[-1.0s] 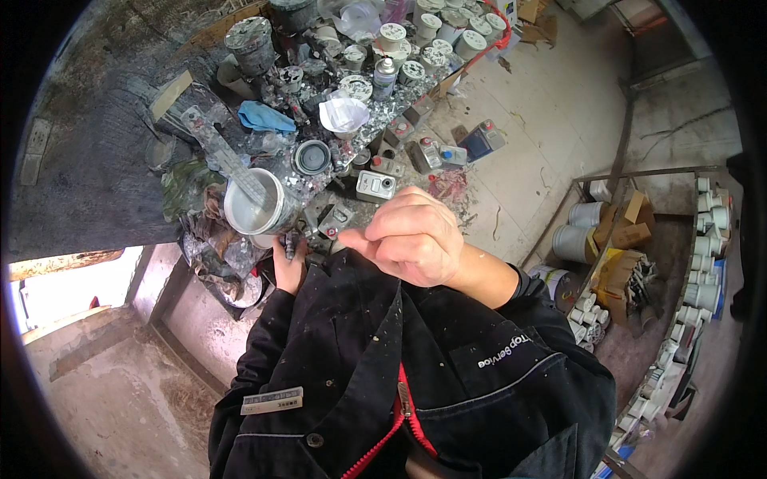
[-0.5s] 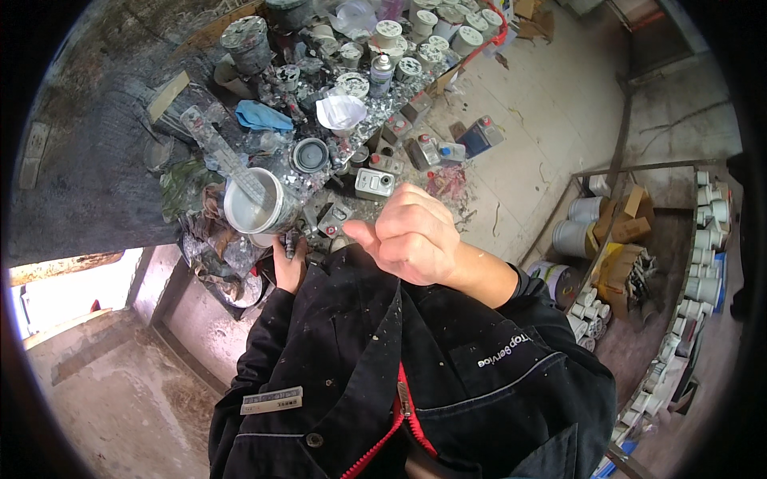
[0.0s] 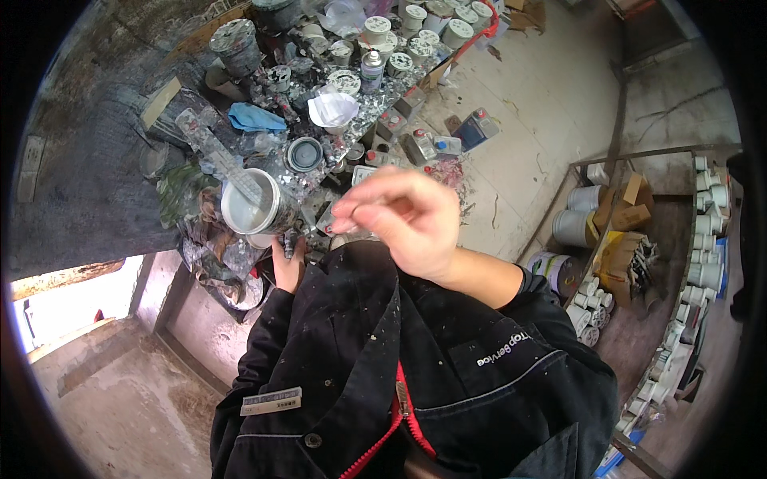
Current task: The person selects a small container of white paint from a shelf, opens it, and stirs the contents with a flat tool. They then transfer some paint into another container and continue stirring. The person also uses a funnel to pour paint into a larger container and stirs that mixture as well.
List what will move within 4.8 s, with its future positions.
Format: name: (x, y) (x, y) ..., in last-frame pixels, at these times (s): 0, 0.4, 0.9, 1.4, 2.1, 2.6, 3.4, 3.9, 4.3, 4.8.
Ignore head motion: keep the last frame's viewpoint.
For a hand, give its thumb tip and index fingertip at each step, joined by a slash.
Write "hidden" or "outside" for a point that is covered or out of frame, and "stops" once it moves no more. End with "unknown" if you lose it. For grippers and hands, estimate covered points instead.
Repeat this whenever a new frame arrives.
paint spray gun with gray cup: (262, 211) (265, 211) (280, 223) (301, 230) (304, 228) (306, 225) (306, 225) (301, 221) (294, 214) (305, 214)
flat metal stirring stick: (218, 157) (225, 155) (259, 161) (309, 189) (334, 207) (336, 196) (339, 195) (346, 197) (341, 190) (357, 192)
left hand: (300, 240)/(289, 228) (301, 240)/(290, 230) (294, 246)/(272, 231) (289, 249)/(267, 230) (295, 248)/(274, 232) (297, 248)/(276, 233) (296, 248)/(276, 234) (290, 247)/(269, 234) (295, 243)/(275, 232) (310, 244)/(292, 234)
right hand: (360, 221)/(355, 199) (379, 208)/(379, 187) (340, 186)/(333, 164) (307, 194)/(297, 185) (346, 193)/(336, 188) (346, 193)/(337, 187) (346, 196)/(339, 189) (357, 183)/(348, 182) (410, 155)/(391, 163) (433, 158)/(415, 165)

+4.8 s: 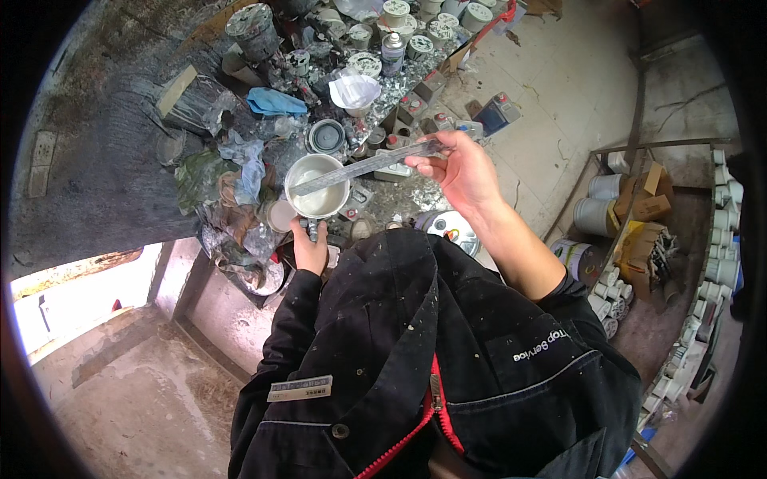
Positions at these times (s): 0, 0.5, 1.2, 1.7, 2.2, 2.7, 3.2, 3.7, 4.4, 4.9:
paint spray gun with gray cup: (316, 195) (320, 200) (290, 246) (300, 299) (290, 320) (298, 323) (254, 355) (156, 377) (64, 322) (52, 294)
flat metal stirring stick: (364, 168) (369, 174) (320, 158) hidden hidden hidden hidden hidden hidden hidden
round dark gray cup lid: (326, 137) (326, 137) (326, 137) (348, 134) (363, 133) (325, 201) (218, 390) (135, 369) (50, 314) (41, 285)
left hand: (321, 225)/(303, 215) (328, 230)/(307, 219) (326, 261)/(315, 257) (325, 302)/(317, 302) (321, 312)/(314, 311) (322, 322)/(319, 319) (272, 371)/(259, 372) (189, 376)/(176, 374) (82, 329)/(77, 325) (68, 304)/(64, 298)
right hand: (443, 132)/(424, 140) (446, 137)/(427, 144) (383, 115)/(360, 125) (198, 104)/(203, 115) (356, 157)/(337, 136) (338, 221)/(301, 184) (231, 403)/(188, 394) (143, 383)/(123, 376) (55, 322)/(48, 321) (44, 294)/(38, 292)

